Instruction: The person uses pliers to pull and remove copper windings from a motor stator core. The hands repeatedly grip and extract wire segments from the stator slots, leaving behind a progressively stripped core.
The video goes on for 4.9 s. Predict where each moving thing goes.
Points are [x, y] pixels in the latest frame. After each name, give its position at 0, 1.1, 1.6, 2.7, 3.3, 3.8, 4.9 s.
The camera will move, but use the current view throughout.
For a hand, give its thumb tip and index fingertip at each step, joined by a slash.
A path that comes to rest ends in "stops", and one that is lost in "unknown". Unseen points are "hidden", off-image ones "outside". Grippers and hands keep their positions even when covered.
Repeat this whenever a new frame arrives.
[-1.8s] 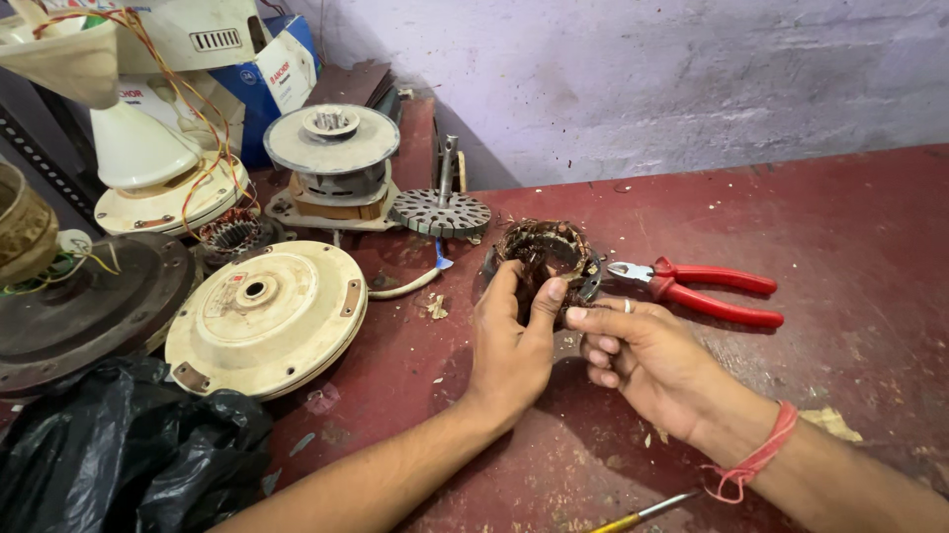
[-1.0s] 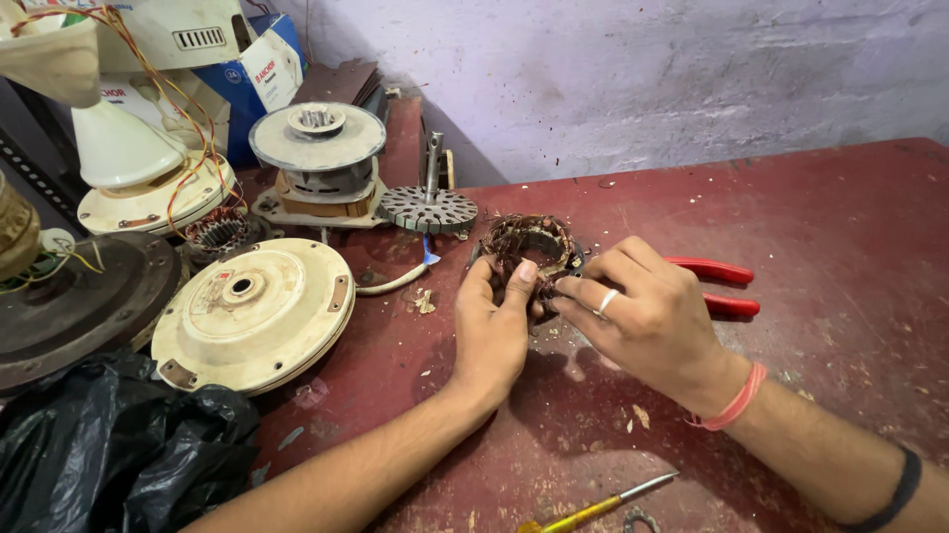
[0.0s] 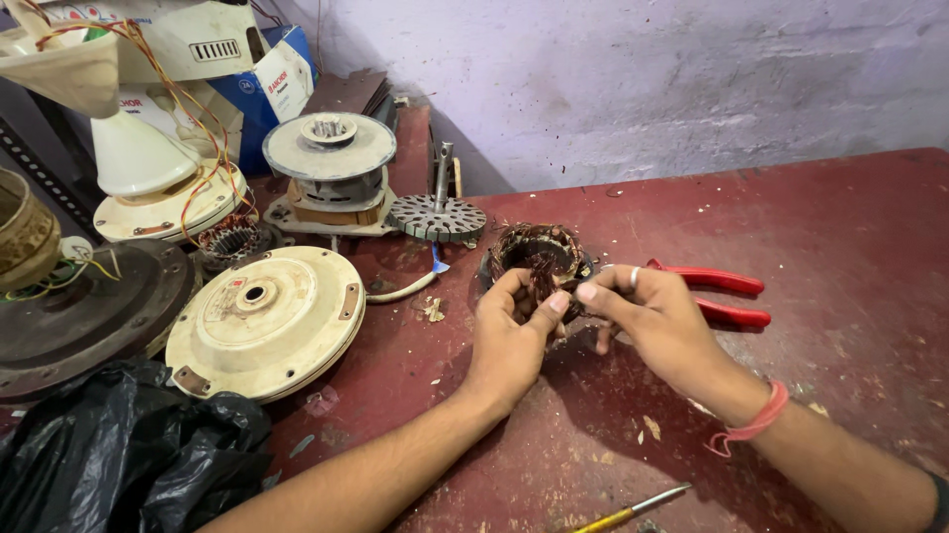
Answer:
right hand: [582, 292]/[578, 302] [570, 325]/[579, 316] [580, 339]/[582, 305] [569, 339]/[570, 324] [569, 331]/[575, 351] [569, 319]/[568, 293] [561, 339]/[557, 287]

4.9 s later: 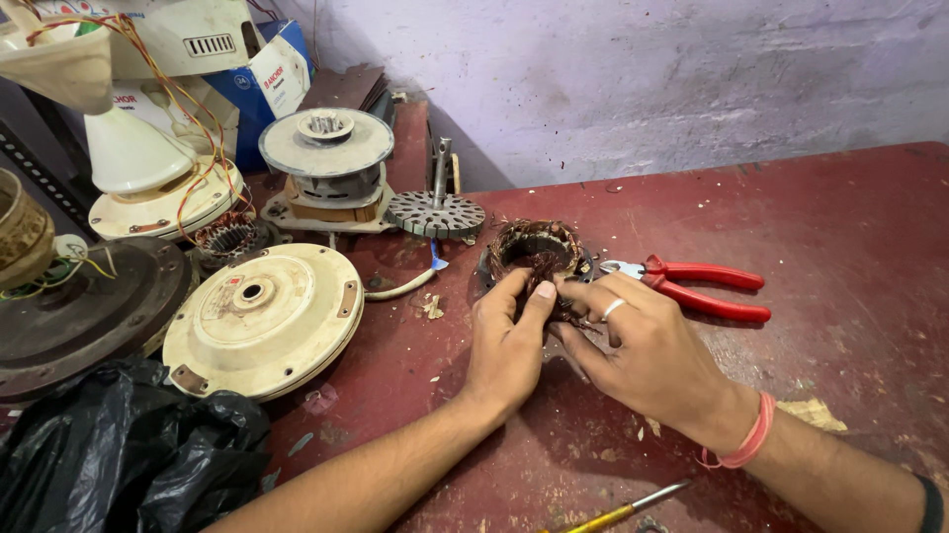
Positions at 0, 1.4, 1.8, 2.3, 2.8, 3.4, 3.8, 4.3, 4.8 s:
left hand: [547, 284]/[558, 288] [541, 285]/[563, 291] [547, 283]/[556, 288] [539, 279]/[554, 288] [533, 278]/[551, 282] [543, 286]/[560, 292] [552, 296]/[563, 312] [558, 290]/[565, 298] [562, 301]/[552, 327]
right hand: [561, 335]/[556, 283] [566, 334]/[568, 309] [577, 305]/[571, 283] [581, 316]/[574, 295] [582, 310]/[574, 278] [577, 311]/[568, 291] [582, 303]/[577, 291] [607, 305]/[605, 307] [585, 309]/[579, 306]

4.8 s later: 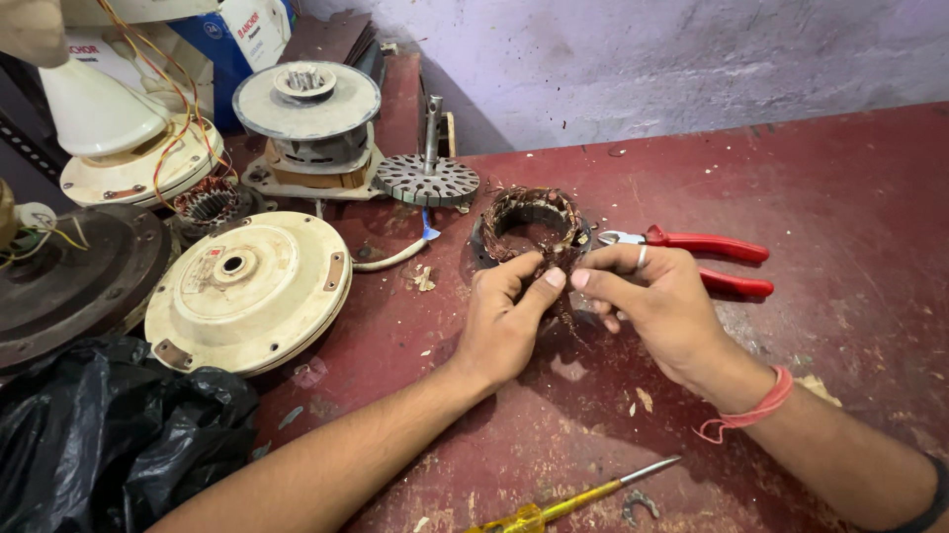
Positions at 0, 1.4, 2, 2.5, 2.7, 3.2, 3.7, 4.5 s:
left hand: [558, 272]/[547, 297] [554, 267]/[562, 268] [550, 264]/[557, 261] [551, 271]/[556, 276] [556, 271]/[550, 286] [555, 274]/[549, 290] [554, 269]/[560, 265] [564, 280]/[559, 288]
right hand: [582, 280]/[575, 276] [583, 281]/[581, 249] [587, 286]/[585, 254] [575, 287]/[579, 278] [580, 284]/[587, 281] [586, 291]/[596, 289] [585, 291]/[595, 290] [585, 280]/[581, 276]

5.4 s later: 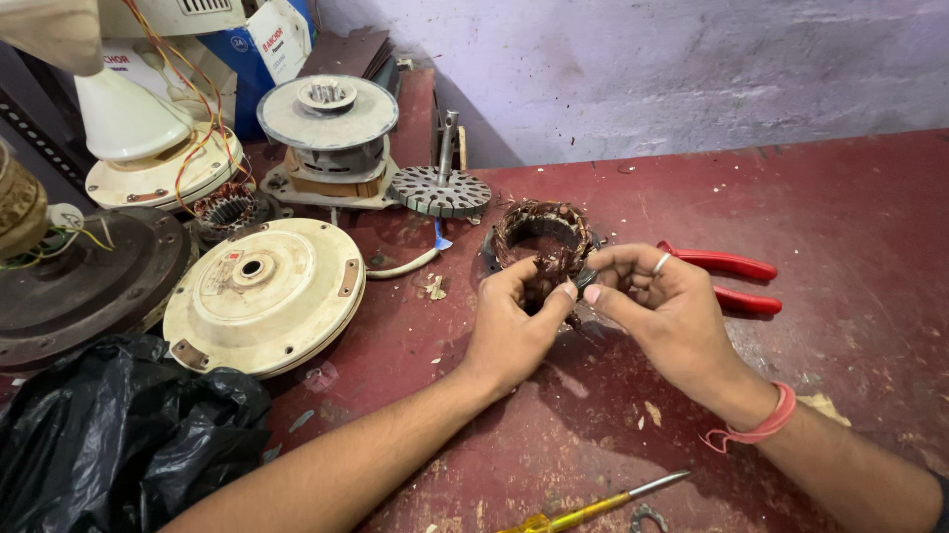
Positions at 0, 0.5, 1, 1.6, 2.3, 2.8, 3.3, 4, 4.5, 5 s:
left hand: [571, 287]/[575, 283] [569, 286]/[572, 286] [566, 281]/[565, 286] [581, 296]/[583, 291] [585, 294]/[586, 287] [576, 289]/[575, 293] [579, 290]/[577, 292] [581, 300]/[576, 305] [571, 286]/[569, 293] [569, 285]/[572, 289]
right hand: [593, 294]/[590, 267] [600, 287]/[594, 258] [603, 289]/[596, 260] [600, 290]/[594, 291] [606, 287]/[602, 291] [668, 243]/[661, 233] [606, 286]/[600, 284] [702, 212]/[700, 217] [615, 286]/[606, 278] [607, 291]/[593, 262]

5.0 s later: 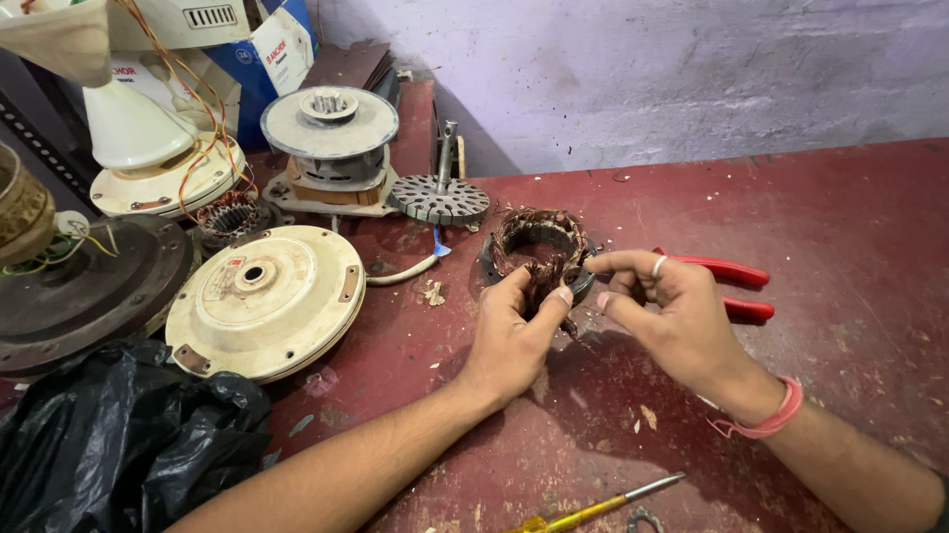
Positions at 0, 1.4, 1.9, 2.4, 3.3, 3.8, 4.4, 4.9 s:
left hand: [565, 291]/[568, 296] [562, 292]/[566, 296] [568, 291]/[563, 306] [573, 307]/[575, 307] [568, 298]/[566, 300] [582, 316]/[558, 315] [563, 290]/[564, 293] [572, 305]/[575, 301]
right hand: [603, 298]/[589, 269] [588, 315]/[574, 282] [580, 314]/[582, 294] [588, 302]/[596, 315] [590, 315]/[585, 296] [605, 319]/[611, 323] [585, 315]/[573, 295] [592, 319]/[597, 311]

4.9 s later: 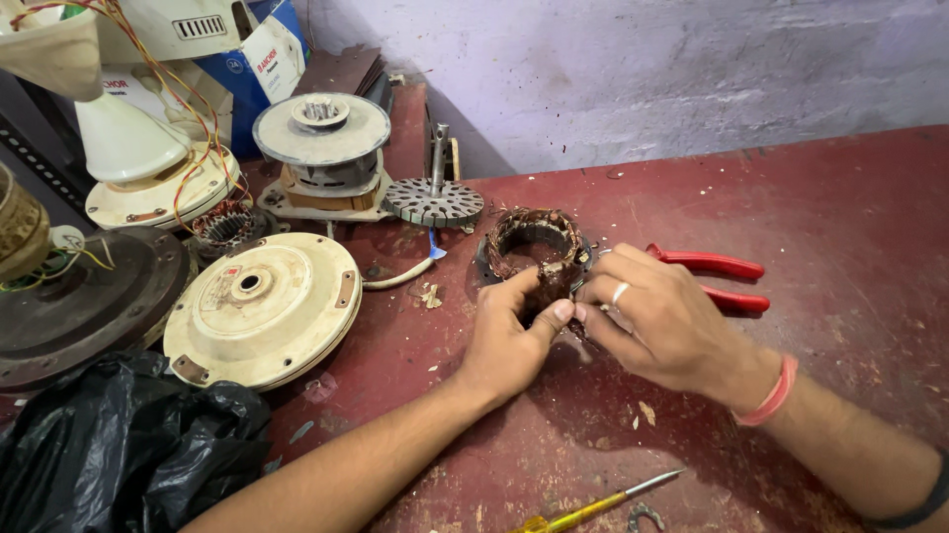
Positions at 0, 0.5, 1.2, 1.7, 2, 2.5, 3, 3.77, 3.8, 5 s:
left hand: [570, 304]/[573, 299] [562, 298]/[567, 288] [560, 297]/[566, 289] [564, 301]/[562, 300] [569, 306]/[574, 292] [559, 293]/[562, 291] [571, 306]/[570, 300] [563, 296]/[562, 297] [565, 297]/[562, 298] [561, 298]/[552, 304]
right hand: [590, 317]/[595, 309] [616, 272]/[604, 254] [584, 316]/[575, 294] [579, 318]/[586, 307] [588, 301]/[589, 323] [576, 318]/[571, 294] [604, 292]/[596, 302] [581, 309]/[585, 317] [582, 306]/[585, 322] [601, 300]/[587, 317]

